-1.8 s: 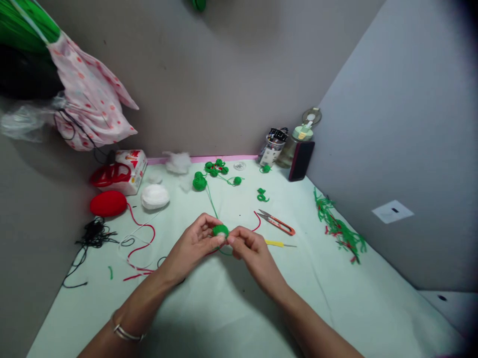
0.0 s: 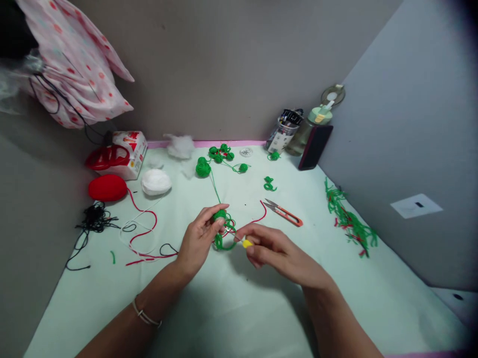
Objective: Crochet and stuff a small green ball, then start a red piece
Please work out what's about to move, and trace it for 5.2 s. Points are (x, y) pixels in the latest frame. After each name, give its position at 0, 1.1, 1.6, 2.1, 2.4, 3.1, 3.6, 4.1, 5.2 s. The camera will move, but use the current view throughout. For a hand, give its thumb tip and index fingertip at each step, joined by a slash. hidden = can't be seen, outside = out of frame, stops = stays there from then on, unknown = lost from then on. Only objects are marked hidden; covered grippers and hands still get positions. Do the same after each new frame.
green crocheted ball piece: (220, 217) (221, 221) (220, 225) (217, 219) (219, 222) (221, 223) (223, 225) (220, 220) (197, 229)
yellow crochet hook: (247, 243) (254, 257) (231, 241) (249, 261) (251, 253) (252, 251) (227, 243) (250, 262) hidden
left hand: (226, 218)/(228, 207) (225, 222)/(222, 218) (226, 223)/(222, 223) (223, 220)/(221, 214) (225, 223)/(216, 219) (224, 225)/(221, 219) (226, 225)/(221, 225) (222, 221)/(226, 215) (201, 228)/(186, 220)
right hand: (246, 244)/(238, 243) (233, 229)/(229, 240) (227, 244)/(220, 249) (227, 243)/(221, 255) (229, 233)/(224, 245) (232, 231)/(227, 242) (224, 246)/(221, 254) (229, 238)/(221, 251) (217, 260)/(206, 285)

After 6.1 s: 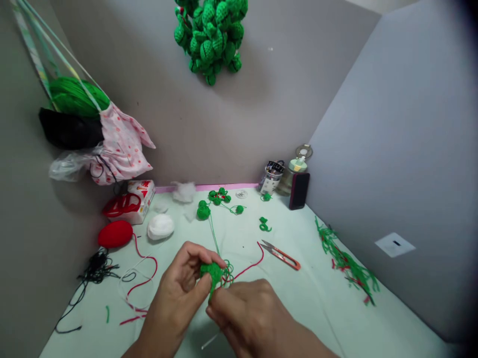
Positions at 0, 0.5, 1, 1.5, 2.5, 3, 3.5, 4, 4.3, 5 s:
green crocheted ball piece: (211, 273) (210, 272) (214, 266) (217, 269) (224, 280) (232, 283) (225, 290) (221, 343) (217, 336) (221, 337)
yellow crochet hook: (223, 332) (245, 271) (247, 257) (245, 255) (253, 258) (257, 260) (248, 261) hidden hidden hidden
small green yarn ball: (239, 209) (239, 209) (239, 209) (239, 209) (239, 209) (239, 209) (239, 209) (236, 217) (255, 232) (255, 232)
left hand: (213, 271)/(206, 268) (216, 264)/(217, 276) (213, 255)/(220, 267) (222, 272)/(223, 273) (232, 288)/(229, 284) (234, 286)/(238, 284) (231, 304)/(227, 295) outside/(233, 357) outside/(228, 353) outside/(230, 352)
right hand: (218, 307)/(222, 337) (218, 277)/(224, 297) (229, 254)/(231, 274) (230, 250)/(230, 268) (235, 251)/(235, 276) (241, 254)/(243, 278) (232, 256)/(234, 281) (233, 219)/(235, 213) (241, 215)/(242, 211) (261, 197)/(263, 200)

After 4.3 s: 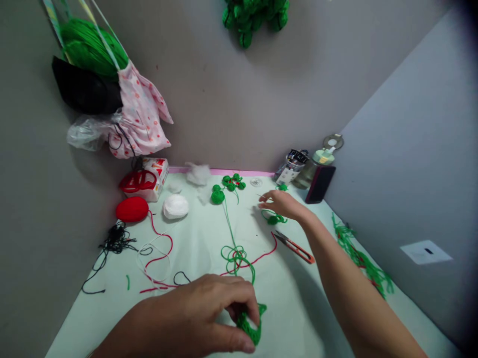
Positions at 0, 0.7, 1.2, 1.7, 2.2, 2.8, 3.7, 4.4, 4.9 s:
green crocheted ball piece: (250, 326) (250, 328) (246, 304) (236, 260) (241, 263) (238, 255) (218, 254) stops
yellow crochet hook: hidden hidden hidden (269, 252) (272, 243) (275, 241) hidden hidden (252, 244)
small tuft of white stuffing: (205, 198) (205, 198) (205, 198) (205, 198) (205, 198) (205, 198) (205, 198) (207, 223) (185, 222)
small green yarn ball: (282, 187) (282, 189) (281, 197) (284, 225) stops
left hand: (251, 356)/(255, 340) outside/(257, 339) (252, 325)/(251, 309) (243, 269)/(239, 255) (246, 266)/(247, 269) (249, 266)/(240, 253) (220, 262)/(225, 251) (206, 224)/(200, 229) (192, 224)/(185, 213)
right hand: (257, 203)/(258, 199) (280, 187)/(281, 190) (279, 195)/(282, 194) (247, 261)/(238, 229) (256, 241)/(255, 261) (259, 234)/(254, 257) (215, 203)/(212, 201) (207, 219)/(210, 223) (222, 183)/(215, 174)

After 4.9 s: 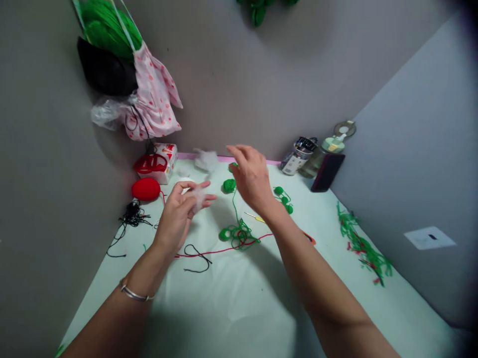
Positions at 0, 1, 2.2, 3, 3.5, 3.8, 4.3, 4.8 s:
green crocheted ball piece: (225, 235) (225, 235) (232, 210) (226, 211) (230, 211) (224, 215) (228, 211) (224, 216)
small tuft of white stuffing: (196, 198) (230, 213) (225, 216) (221, 214) (236, 216) (226, 219) (236, 216) hidden
left hand: (204, 198)/(197, 188) (234, 206)/(235, 215) (234, 212)/(228, 210) (231, 211)/(220, 211) (236, 212)/(238, 201) (232, 209)/(233, 208) (234, 210)/(232, 206) (235, 210)/(227, 208)
right hand: (231, 163)/(225, 155) (241, 209)/(234, 216) (239, 215)/(237, 222) (232, 218)/(239, 233) (238, 215)/(250, 229) (234, 228)/(235, 242) (234, 212)/(243, 231) (232, 234)/(223, 241)

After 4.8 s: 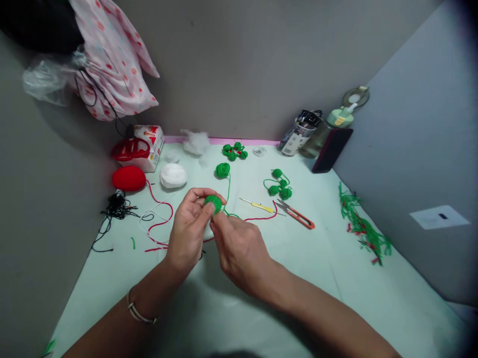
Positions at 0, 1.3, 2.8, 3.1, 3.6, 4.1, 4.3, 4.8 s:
green crocheted ball piece: (214, 205) (216, 201) (220, 203) (212, 206) (223, 201) (213, 204) (218, 199) (215, 198)
right hand: (220, 226)/(212, 233) (225, 215)/(227, 226) (222, 204)/(242, 224) (225, 219)/(223, 234) (225, 201)/(244, 219) (216, 219)/(217, 231) (217, 215)/(221, 229) (215, 208)/(221, 231)

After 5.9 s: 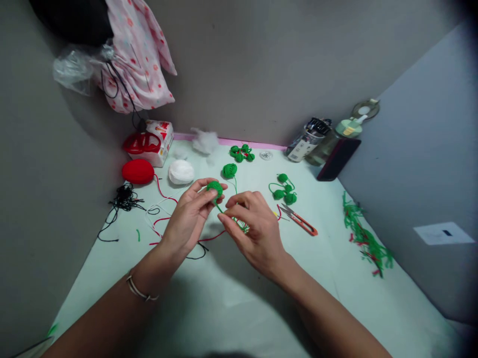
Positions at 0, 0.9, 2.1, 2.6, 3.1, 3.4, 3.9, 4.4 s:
green crocheted ball piece: (214, 190) (231, 200) (226, 206) (233, 203) (224, 209) (232, 205) (226, 210) (233, 206)
left hand: (222, 190)/(219, 184) (237, 201)/(228, 195) (234, 204)/(223, 203) (241, 212)/(234, 202) (235, 209)/(224, 206) (235, 202)/(227, 204) (238, 210)/(226, 208) (242, 201)/(233, 205)
right hand: (223, 214)/(225, 227) (236, 205)/(251, 219) (233, 216)/(236, 226) (232, 205)/(248, 221) (231, 219)/(238, 226) (230, 211)/(242, 222) (232, 218)/(238, 229) (244, 206)/(249, 215)

